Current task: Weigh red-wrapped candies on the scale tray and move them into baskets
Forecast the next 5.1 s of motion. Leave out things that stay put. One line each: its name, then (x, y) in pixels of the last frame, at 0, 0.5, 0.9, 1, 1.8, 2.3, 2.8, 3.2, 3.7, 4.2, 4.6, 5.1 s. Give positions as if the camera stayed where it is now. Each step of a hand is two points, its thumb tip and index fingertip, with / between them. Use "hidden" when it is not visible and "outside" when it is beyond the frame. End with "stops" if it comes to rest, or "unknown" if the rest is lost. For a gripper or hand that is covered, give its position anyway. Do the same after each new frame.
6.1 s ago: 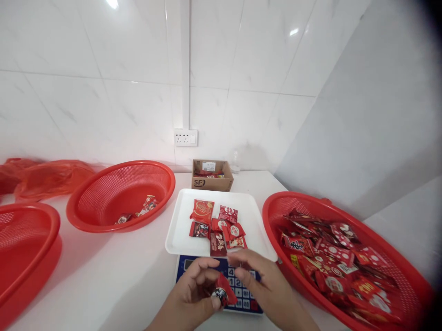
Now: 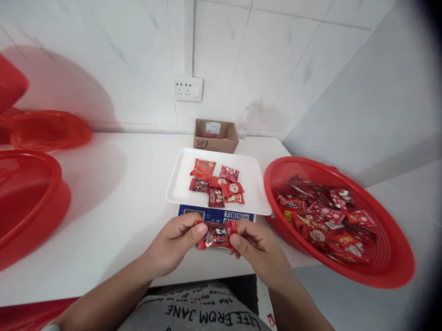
dark candy with red ends: (217, 235) (220, 239) (219, 239) (219, 239) (215, 237) (209, 226) (210, 227) (210, 228) (209, 228) (207, 228) stops
left hand: (208, 224)/(200, 245) (211, 232)/(205, 251) (210, 231)/(205, 249) (209, 231)/(205, 249) (208, 227)/(201, 241) (209, 230)/(212, 221) (211, 231)/(206, 238) (212, 232)/(208, 235) (211, 234)/(211, 229) stops
right hand: (229, 234)/(234, 249) (232, 229)/(235, 241) (233, 230)/(236, 243) (233, 230)/(236, 243) (225, 235)/(228, 239) (214, 234)/(214, 227) (214, 230)/(218, 236) (214, 233)/(212, 229) (213, 233)/(212, 231) (213, 232)/(212, 232) (212, 232)/(211, 233) (212, 231)/(214, 240)

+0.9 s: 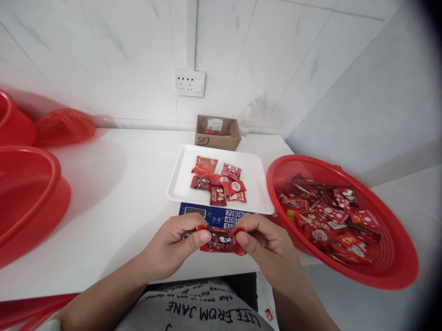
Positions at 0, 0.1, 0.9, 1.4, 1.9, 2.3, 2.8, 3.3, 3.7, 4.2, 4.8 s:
dark candy with red ends: (222, 240) (222, 240) (217, 238) (210, 226) (212, 226) (211, 227) (210, 227) (208, 227) stops
left hand: (212, 231)/(206, 249) (212, 231)/(207, 249) (210, 227)/(202, 241) (210, 229)/(214, 221) (213, 231)/(207, 237) (214, 232)/(210, 234) (213, 233)/(212, 228) stops
right hand: (236, 231)/(238, 244) (236, 231)/(238, 244) (227, 235)/(230, 239) (216, 233)/(215, 226) (216, 230)/(220, 236) (216, 233)/(214, 228) (215, 232)/(213, 230) (215, 232)/(214, 231) (213, 232)/(212, 232) (213, 231)/(216, 239) (212, 231)/(215, 238)

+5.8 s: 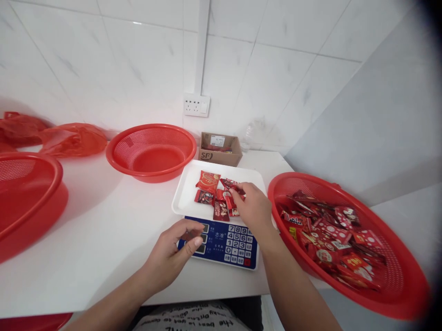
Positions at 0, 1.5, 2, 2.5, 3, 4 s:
left hand: (199, 236)/(203, 230) (201, 235)/(205, 232) (213, 222)/(215, 207) (214, 223)/(217, 208) (215, 215)/(216, 199) (215, 213)/(213, 195)
right hand: (233, 189)/(232, 189) (235, 207)/(231, 199) (224, 206)/(220, 195) (229, 212)/(224, 204) (232, 208)/(227, 200) (229, 203)/(226, 193)

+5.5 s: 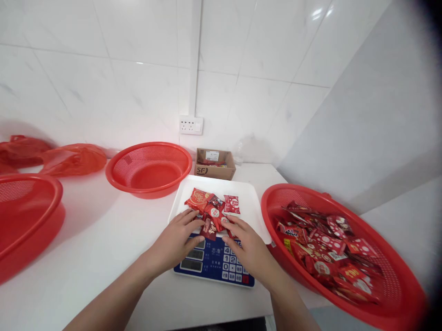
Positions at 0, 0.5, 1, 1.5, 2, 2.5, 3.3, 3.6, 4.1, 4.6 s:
dark candy with red ends: hidden (197, 225) (198, 226) (191, 217) (186, 215) (223, 259) (245, 248) (239, 247) (240, 248) (243, 249)
maroon rectangular candy packet: (209, 229) (209, 229) (209, 229) (209, 229) (209, 229) (209, 229) (209, 229) (209, 229) (209, 229) (202, 223)
left hand: (201, 237)/(205, 225) (194, 232)/(203, 225) (194, 228)/(203, 225) (189, 220)/(196, 216) (191, 215)/(194, 209) (219, 260)/(212, 259) (200, 218)/(199, 202) (201, 226)/(198, 206) (204, 236)/(201, 214) (212, 250)/(221, 232)
right hand: (224, 235)/(219, 222) (231, 238)/(227, 235) (230, 233)/(226, 231) (233, 218)/(229, 210) (232, 215)/(228, 209) (213, 279)/(207, 246) (239, 249)/(234, 236) (231, 248)/(226, 235) (232, 248)/(228, 235) (234, 249)/(230, 238)

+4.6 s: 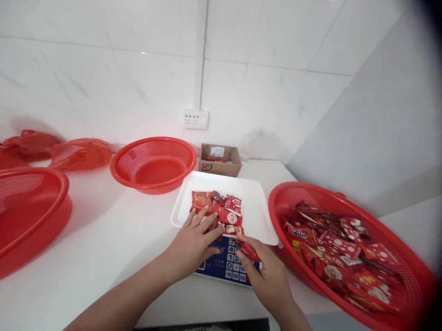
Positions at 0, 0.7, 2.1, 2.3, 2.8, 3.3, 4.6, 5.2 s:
orange-red square candy packet: (202, 201) (202, 201) (201, 209) (202, 218) (170, 167) (169, 177) stops
crimson packet with white pattern: (233, 204) (233, 204) (233, 204) (233, 204) (233, 204) (233, 204) (233, 204) (230, 188)
dark candy with red ends: (249, 250) (262, 250) (284, 256) (290, 244) (289, 240) (288, 242) (284, 241) (284, 242)
maroon rectangular candy packet: (206, 221) (195, 213) hidden hidden hidden hidden hidden hidden
left hand: (215, 248)/(225, 231) (191, 215)/(197, 210) (206, 234)/(207, 217) (202, 242)/(208, 223) (171, 174)/(172, 164) (217, 207)/(226, 203) (184, 174)/(188, 170) (231, 205)/(234, 190)
right hand: (239, 249)/(235, 237) (250, 250)/(246, 238) (270, 254)/(263, 238) (278, 241)/(273, 227) (277, 238)/(271, 226) (277, 240)/(271, 227) (274, 240)/(267, 228) (274, 240)/(266, 228)

